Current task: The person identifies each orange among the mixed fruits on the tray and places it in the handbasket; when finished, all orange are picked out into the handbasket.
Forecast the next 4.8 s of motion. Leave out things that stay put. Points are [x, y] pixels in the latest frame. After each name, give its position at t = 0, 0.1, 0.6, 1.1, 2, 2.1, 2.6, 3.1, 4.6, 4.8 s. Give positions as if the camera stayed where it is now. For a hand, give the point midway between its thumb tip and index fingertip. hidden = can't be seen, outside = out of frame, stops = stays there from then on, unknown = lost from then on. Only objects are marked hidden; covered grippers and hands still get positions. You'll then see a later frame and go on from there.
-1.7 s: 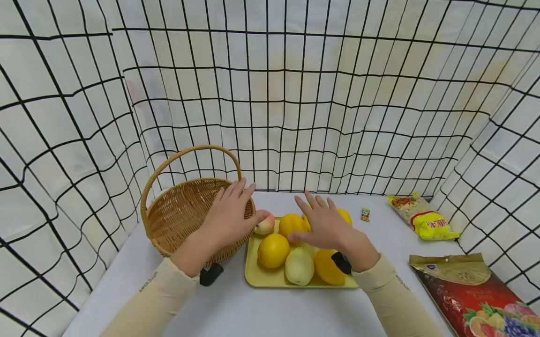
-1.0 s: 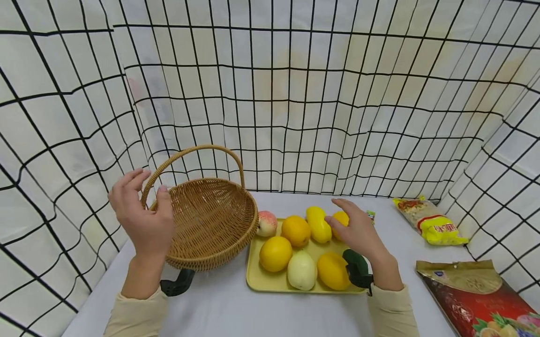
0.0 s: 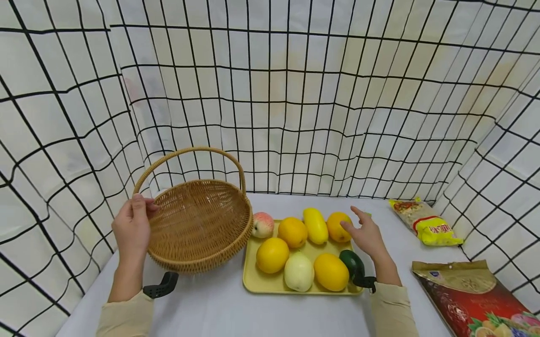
orange: [339, 227] [339, 227] [338, 228] [338, 231] [340, 214] [336, 212] [297, 218] [269, 226] [201, 233] [196, 240]
left hand: [137, 197] [136, 199] [140, 205] [136, 207] [134, 207] [135, 207] stops
right hand: [335, 213] [333, 215] [327, 221] [327, 225] [331, 204] [327, 203] [290, 210] [261, 219] [188, 229] [183, 235]

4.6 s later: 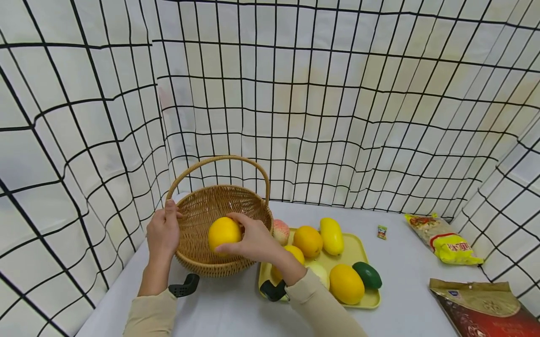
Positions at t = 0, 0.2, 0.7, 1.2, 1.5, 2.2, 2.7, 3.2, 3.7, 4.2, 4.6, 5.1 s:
orange: [224, 235] [219, 241] [217, 249] [225, 226] stops
right hand: [211, 231] [206, 236] [204, 242] [209, 237] [224, 236] [267, 243] [296, 251] [329, 253] [344, 255] [335, 267] [330, 272] [325, 273]

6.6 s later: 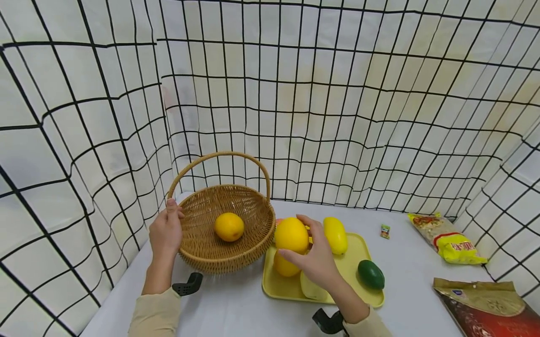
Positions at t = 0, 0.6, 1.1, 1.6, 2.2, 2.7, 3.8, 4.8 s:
orange: [292, 237] [259, 226] [250, 225] [234, 232] [217, 245] [217, 242] [224, 245] [224, 245]
orange: [285, 264] [285, 264] [285, 264] [285, 264] [285, 264] [285, 264] [285, 264] [300, 261]
right hand: [278, 231] [245, 221] [237, 221] [220, 227] [202, 241] [205, 239] [265, 228] [278, 246]

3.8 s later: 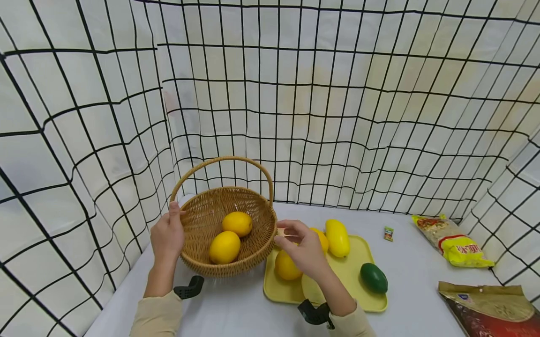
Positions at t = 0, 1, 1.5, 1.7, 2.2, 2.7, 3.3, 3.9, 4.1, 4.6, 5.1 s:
orange: [287, 266] [292, 264] [290, 263] [290, 263] [289, 263] [290, 260] [298, 235] [281, 230] [271, 232] [254, 234] [236, 237]
right hand: [266, 231] [279, 248] [273, 255] [273, 255] [274, 258] [275, 254] [283, 228] [268, 224] [258, 226] [240, 228] [223, 232]

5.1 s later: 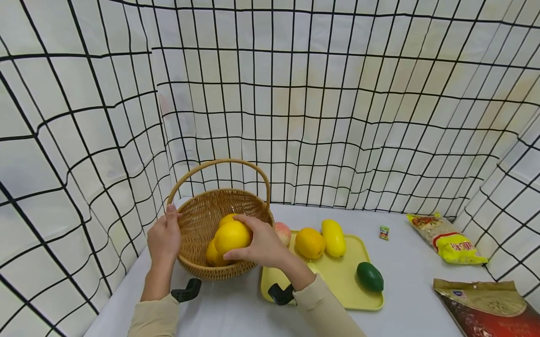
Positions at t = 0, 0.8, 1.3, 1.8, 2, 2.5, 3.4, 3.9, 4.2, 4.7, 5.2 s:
orange: [233, 239] [225, 249] [224, 252] [251, 242] stops
right hand: [219, 234] [210, 244] [212, 241] [223, 236] [235, 237] [275, 226] [296, 233] [294, 239] [292, 239] [292, 239] [297, 230]

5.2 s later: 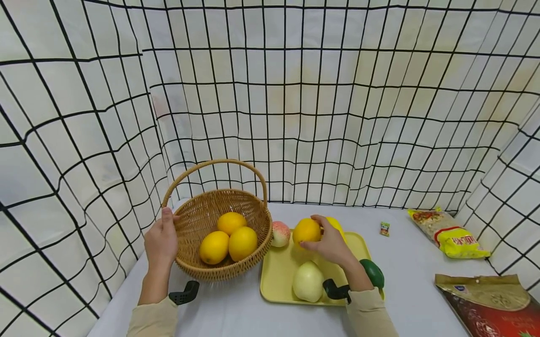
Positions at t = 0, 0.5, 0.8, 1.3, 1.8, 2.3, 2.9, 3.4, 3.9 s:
orange: [306, 233] [300, 226] [293, 228] [280, 227] [270, 228] [256, 234] [236, 243] [217, 254] [219, 255]
right hand: [295, 229] [289, 221] [283, 222] [270, 223] [261, 226] [246, 231] [223, 238] [218, 244] [232, 234]

